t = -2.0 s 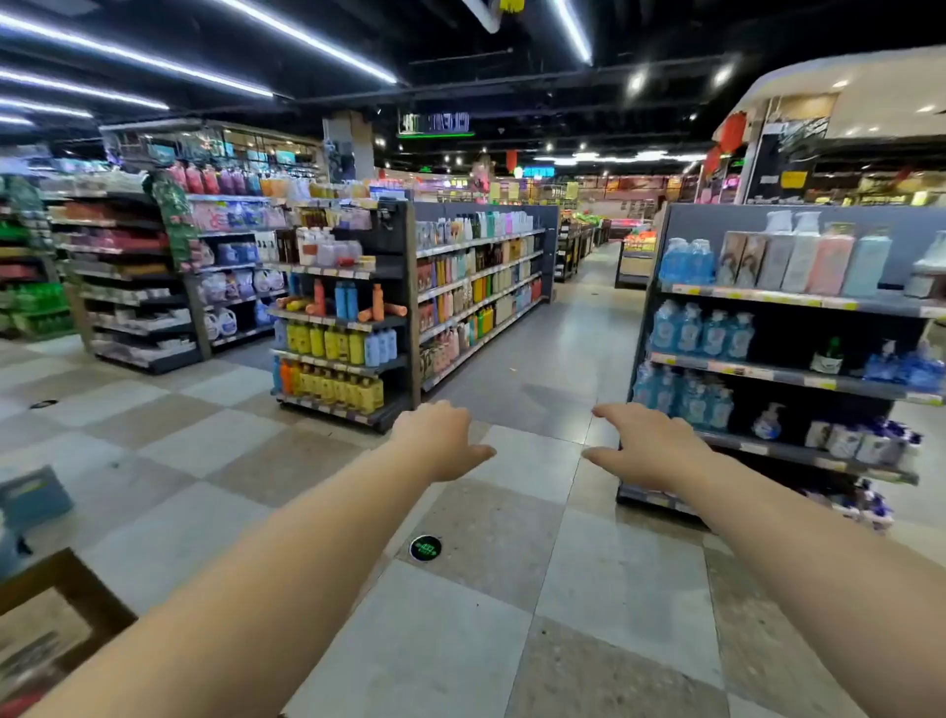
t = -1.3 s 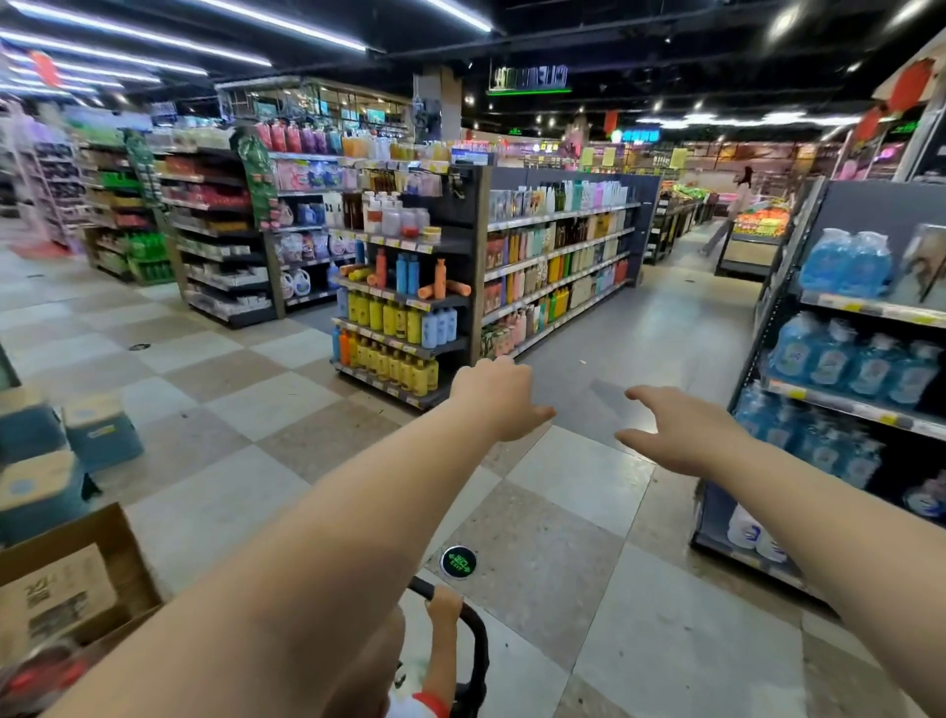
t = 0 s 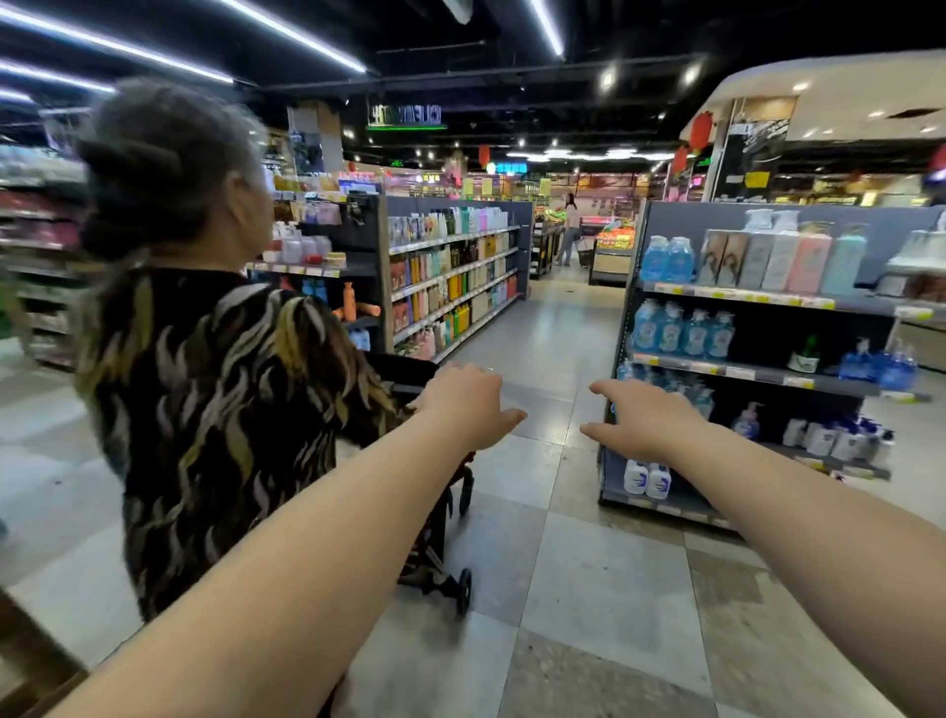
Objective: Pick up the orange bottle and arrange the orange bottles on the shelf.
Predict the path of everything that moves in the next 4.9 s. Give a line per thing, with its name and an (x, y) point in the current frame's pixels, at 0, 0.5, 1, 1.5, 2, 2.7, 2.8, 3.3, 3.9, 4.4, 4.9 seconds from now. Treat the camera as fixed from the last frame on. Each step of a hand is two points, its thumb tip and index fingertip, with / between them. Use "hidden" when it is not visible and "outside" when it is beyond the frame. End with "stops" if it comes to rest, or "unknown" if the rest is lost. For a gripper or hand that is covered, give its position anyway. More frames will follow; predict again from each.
left hand: (524, 406)/(492, 386) (392, 412)/(359, 400) (301, 394)/(277, 385) (265, 348)/(242, 345) (225, 305)/(211, 304) (202, 284)/(191, 283) (205, 286)/(193, 285) (217, 284)/(211, 280) (212, 282)/(208, 281) (215, 277)/(211, 276) (218, 283)/(217, 284)
right hand: (580, 421)/(587, 382) (459, 417)/(469, 383) (361, 386)/(367, 362) (310, 345)/(315, 330) (259, 309)/(267, 296) (228, 284)/(235, 277) (228, 284)/(234, 278) (233, 281)/(242, 276) (223, 280)/(231, 276) (226, 274)/(232, 273) (231, 283)/(240, 282)

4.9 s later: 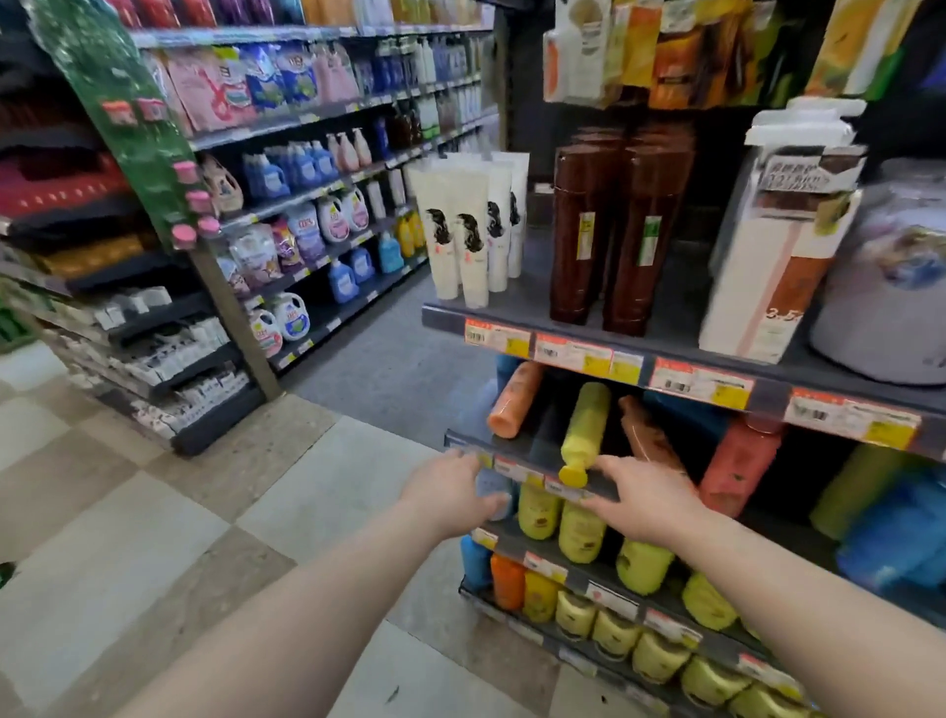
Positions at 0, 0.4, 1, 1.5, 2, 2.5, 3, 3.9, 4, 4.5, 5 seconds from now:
orange shampoo bottle: (516, 398) (516, 398) (513, 396) (520, 393) hidden hidden hidden hidden outside outside outside
left hand: (505, 491)/(479, 461) (471, 437)/(465, 418) (500, 415)/(492, 401) (519, 420)/(508, 402) unknown
right hand: (577, 495)/(584, 454) (497, 448)/(515, 429) (509, 387)/(540, 390) (513, 393)/(527, 396) unknown

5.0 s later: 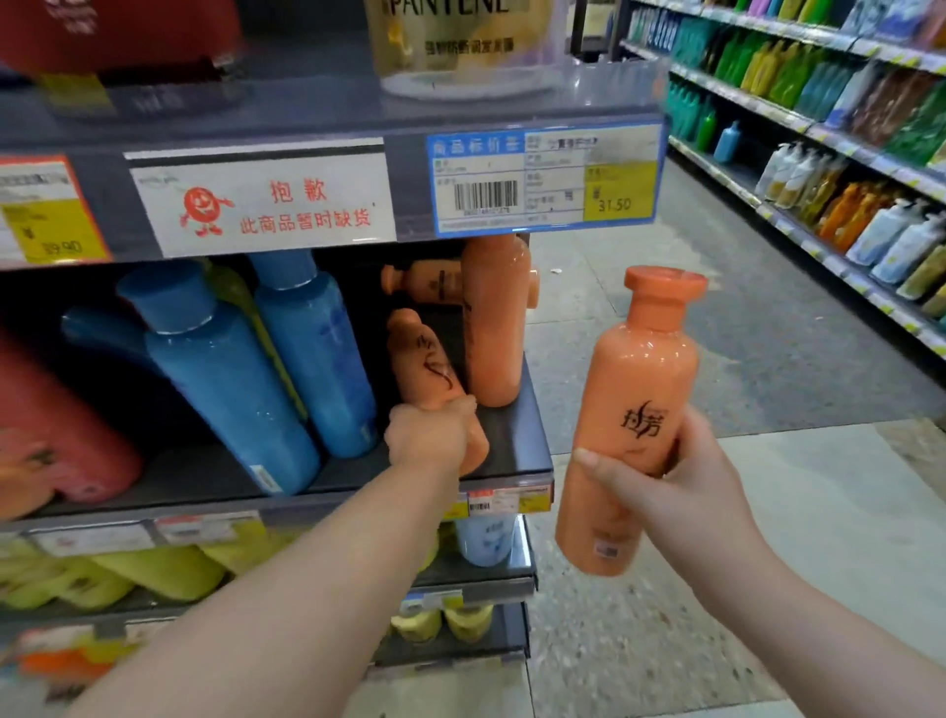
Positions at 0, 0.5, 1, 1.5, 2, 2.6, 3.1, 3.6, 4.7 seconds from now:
orange shampoo bottle: (628, 426) (557, 379) (485, 356) (491, 359) (481, 356) (481, 356) (481, 356) (481, 356) (490, 377)
orange shampoo bottle: (433, 385) (423, 407) (355, 446) (369, 438) (543, 497) (821, 450) (475, 456) (507, 448) (572, 241)
left hand: (464, 399)/(412, 416) (472, 458)/(442, 435) (435, 567)/(340, 465) (430, 563)/(354, 463) (606, 694)/(515, 521) (789, 578)/(679, 477) (483, 583)/(442, 487) (431, 516)/(406, 428) (525, 408)/(467, 383)
right hand: (574, 460)/(616, 405) (508, 418)/(543, 366) (450, 404)/(480, 352) (458, 413)/(492, 344) (508, 615)/(509, 499) (746, 524)/(764, 450) (428, 558)/(473, 463) (479, 549)/(496, 460) (538, 290)/(549, 247)

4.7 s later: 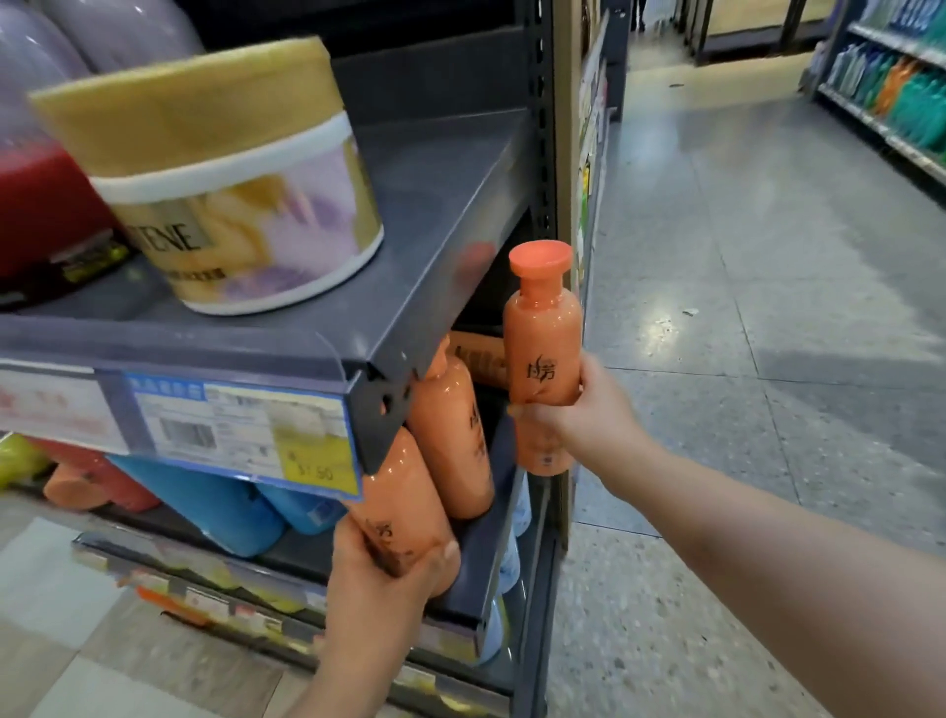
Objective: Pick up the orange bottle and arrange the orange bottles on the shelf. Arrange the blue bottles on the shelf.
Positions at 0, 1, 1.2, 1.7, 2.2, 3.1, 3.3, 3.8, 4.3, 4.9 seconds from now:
orange shampoo bottle: (399, 511) (390, 492) (386, 496) (397, 493) stops
orange shampoo bottle: (542, 363) (482, 360) (477, 359) (486, 366) (486, 366) (486, 366) (486, 366) (486, 366) (486, 366) hidden
orange shampoo bottle: (480, 358) (480, 358) (480, 358) (503, 368) (589, 373) (723, 456) (681, 562) hidden hidden outside
left hand: (452, 544)/(394, 502) (464, 534)/(402, 489) (450, 537)/(403, 502) (610, 469)/(588, 458) (604, 375)/(549, 393) (852, 555)/(687, 452) (849, 691)/(608, 531) unknown
right hand: (505, 408)/(542, 353) (476, 423)/(480, 369) (471, 424)/(477, 364) (511, 387)/(518, 338) (616, 389)/(612, 375) (719, 535)/(708, 426) (746, 716)/(623, 506) unknown

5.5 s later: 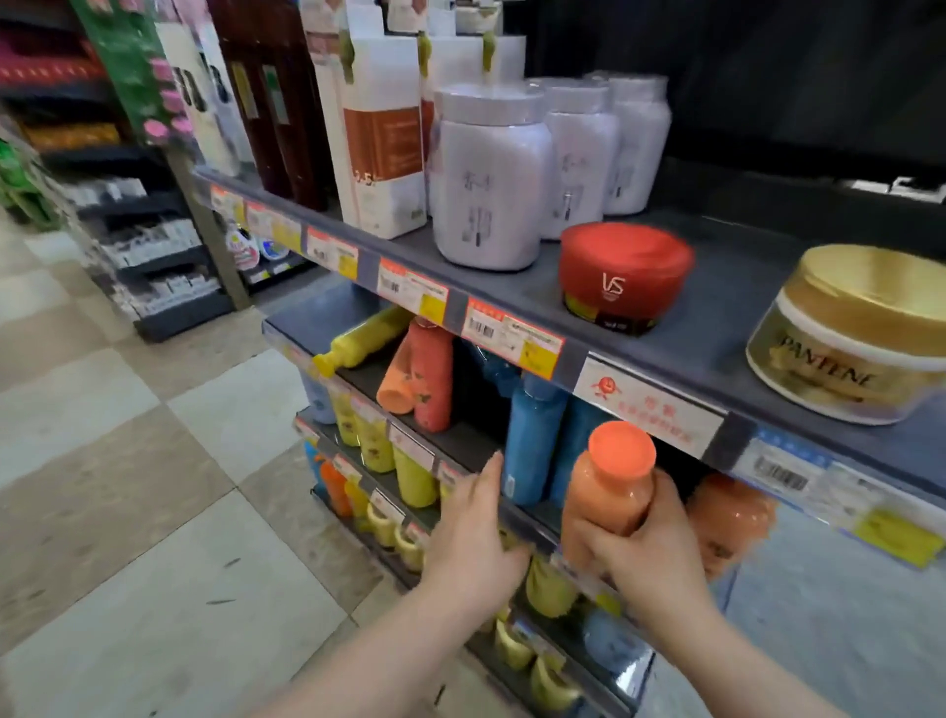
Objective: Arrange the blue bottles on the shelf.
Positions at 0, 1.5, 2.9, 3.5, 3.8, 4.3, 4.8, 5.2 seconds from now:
orange shampoo bottle: (606, 503) (620, 491) (621, 485) (613, 484) (623, 483) (627, 476) (642, 486) (643, 488)
blue shampoo bottle: (532, 440) (521, 415) (485, 399) stops
blue shampoo bottle: (576, 444) (576, 444) (558, 433) (561, 430) (559, 441) stops
left hand: (526, 535)/(499, 439) (532, 454)/(511, 410) (585, 418)/(563, 400) (571, 449)/(539, 405) (633, 529)/(612, 463) (634, 527)/(599, 474) (647, 545)/(618, 501) (645, 545)/(619, 501)
right hand: (565, 519)/(604, 476) (613, 489)/(669, 469) (612, 480)/(655, 466) (599, 510)/(648, 482) (677, 580)/(733, 567) (660, 567)/(702, 540) (681, 578)/(722, 548) (678, 578)/(721, 557)

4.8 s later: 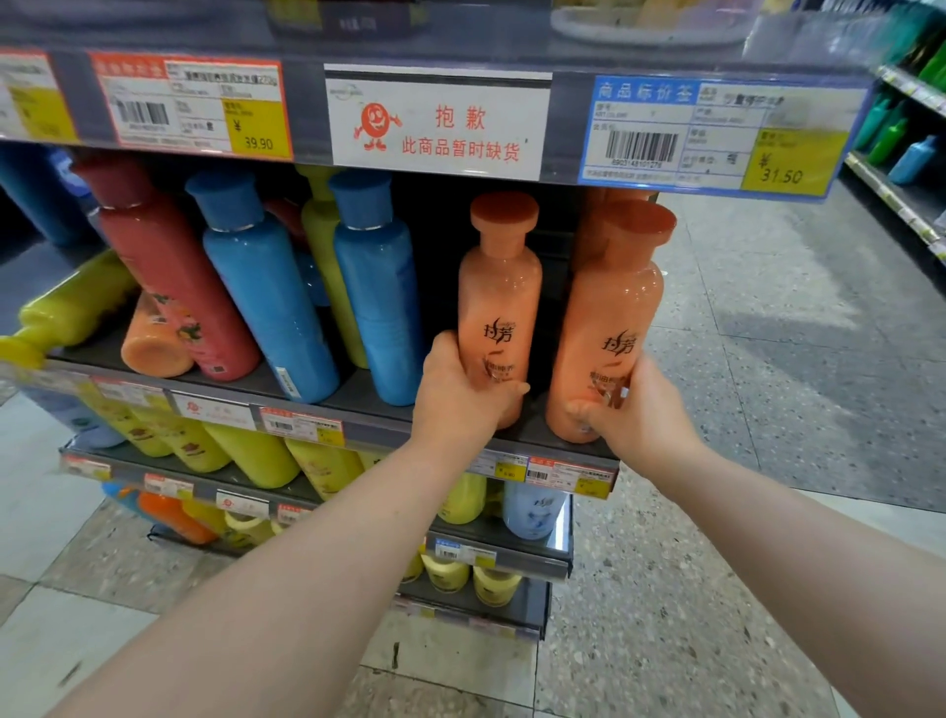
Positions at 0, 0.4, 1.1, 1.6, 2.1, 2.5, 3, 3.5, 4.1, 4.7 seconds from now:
blue shampoo bottle: (268, 293) (268, 293) (268, 293) (268, 293) (286, 278) (290, 281) (304, 281) (302, 281) (312, 284) (317, 288)
left hand: (526, 384)/(481, 351) (525, 385)/(482, 352) (395, 402)/(361, 370) (314, 364)/(259, 319) (329, 356)/(287, 319) (329, 360)/(294, 318) (332, 364)/(302, 300) (344, 364)/(303, 307) (331, 383)/(312, 320) (332, 380)/(309, 296)
right hand: (570, 402)/(598, 355) (567, 404)/(599, 364) (554, 478)/(573, 457) (345, 365)/(430, 328) (368, 356)/(414, 311) (362, 355)/(407, 317) (353, 358)/(424, 324) (371, 364)/(415, 330) stops

